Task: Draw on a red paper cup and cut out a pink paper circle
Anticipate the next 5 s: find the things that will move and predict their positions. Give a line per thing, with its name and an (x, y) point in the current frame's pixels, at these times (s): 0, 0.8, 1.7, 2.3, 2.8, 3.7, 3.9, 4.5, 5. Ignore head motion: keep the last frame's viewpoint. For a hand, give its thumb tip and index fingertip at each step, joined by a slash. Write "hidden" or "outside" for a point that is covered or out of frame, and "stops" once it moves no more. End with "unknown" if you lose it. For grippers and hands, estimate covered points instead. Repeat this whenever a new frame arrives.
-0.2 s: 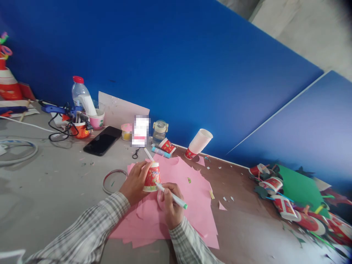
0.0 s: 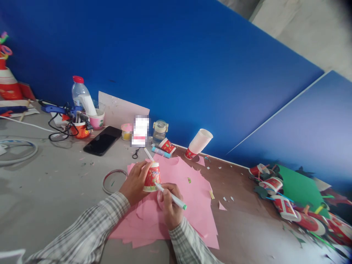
white marker with green end: (171, 196) (171, 196) (178, 192) (176, 196) (177, 192) (180, 192) (179, 190) stops
right hand: (166, 189)/(161, 188) (166, 190)/(161, 189) (174, 187)/(172, 177) (174, 189)/(165, 184) (173, 187)/(170, 179) (175, 186)/(175, 176) (171, 186)/(174, 176) (168, 187)/(173, 176) (168, 187)/(173, 176)

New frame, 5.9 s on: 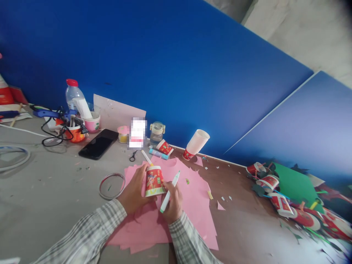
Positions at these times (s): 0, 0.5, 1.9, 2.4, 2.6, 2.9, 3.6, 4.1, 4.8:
right hand: (163, 192)/(163, 183) (160, 193)/(158, 183) (169, 187)/(162, 184) (169, 187)/(162, 184) (169, 186)/(163, 183) (172, 185)/(164, 183) (171, 185)/(164, 183) (168, 189)/(161, 190) (170, 185)/(164, 183)

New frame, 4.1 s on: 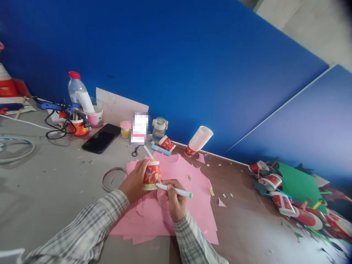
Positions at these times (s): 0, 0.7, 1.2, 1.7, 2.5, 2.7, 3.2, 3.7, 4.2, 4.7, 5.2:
right hand: (170, 184)/(163, 185) (172, 181)/(165, 179) (172, 181)/(166, 179) (171, 182)/(165, 181) (169, 183)/(164, 180) (169, 183)/(164, 181) (173, 182)/(167, 182) unknown

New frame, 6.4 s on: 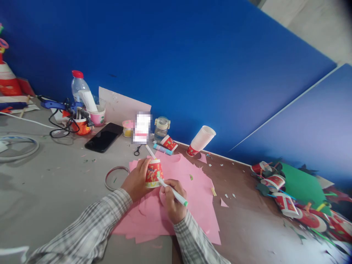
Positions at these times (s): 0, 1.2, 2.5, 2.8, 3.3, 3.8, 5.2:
white marker with green end: (173, 192) (176, 190) (176, 189) (176, 188) (180, 188) (192, 182) (183, 180)
right hand: (167, 187)/(163, 184) (171, 185)/(167, 184) (173, 183)/(168, 182) (172, 184)/(167, 183) (177, 183)/(172, 180) (184, 178)/(189, 167) (177, 188)/(176, 171)

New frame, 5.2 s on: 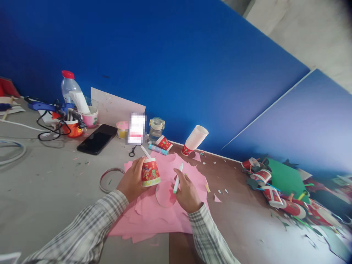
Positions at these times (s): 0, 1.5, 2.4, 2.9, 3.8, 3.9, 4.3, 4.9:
red paper cup with green rim: (150, 172) (148, 171) (146, 169) (147, 174) (148, 173) (148, 174) (145, 175) (141, 171)
white marker with green end: (178, 179) (183, 176) (175, 175) (177, 174) (169, 183) (168, 183) (179, 189) (193, 175)
left hand: (156, 184)/(148, 157) (154, 182)/(144, 155) (151, 178)/(145, 156) (148, 177)/(151, 173) (144, 167)/(140, 155) (144, 167)/(144, 157) (143, 166)/(144, 159) (142, 168)/(138, 155)
right hand: (173, 187)/(171, 171) (175, 178)/(178, 166) (168, 178)/(172, 165) (170, 177)/(173, 165) (160, 186)/(164, 172) (161, 186)/(164, 172) (174, 185)/(172, 175) (187, 173)/(188, 164)

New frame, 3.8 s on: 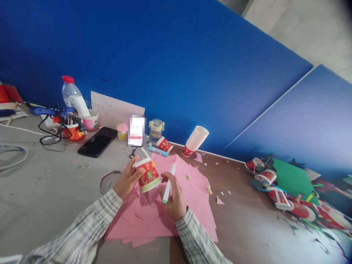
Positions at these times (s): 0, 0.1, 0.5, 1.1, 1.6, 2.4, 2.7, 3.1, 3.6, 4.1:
red paper cup with green rim: (148, 175) (148, 175) (145, 177) (141, 173) (142, 174) (140, 176) (140, 176) (140, 176) (140, 176) (144, 173)
white marker with green end: (169, 185) (168, 185) (179, 191) (193, 177) (191, 169) (164, 174) (163, 176) (163, 182) (177, 171) (181, 176)
pink paper circle: (157, 195) (157, 195) (157, 195) (157, 195) (157, 195) (157, 195) (157, 195) (158, 194) (164, 189) (164, 189)
left hand: (143, 169)/(140, 156) (144, 169)/(143, 159) (142, 168)/(144, 160) (141, 170)/(138, 157) (145, 176)/(141, 158) (118, 159)/(120, 152) (123, 171)/(126, 166) (125, 169)/(126, 163) (127, 166)/(128, 160) (149, 182)/(148, 159)
right hand: (160, 188)/(164, 174) (161, 188)/(164, 174) (174, 188)/(171, 177) (187, 175)/(188, 165) (186, 173)/(185, 161) (158, 179)/(157, 166) (159, 182)/(156, 169) (163, 190)/(155, 179) (172, 176)/(171, 165) (176, 181)/(176, 169)

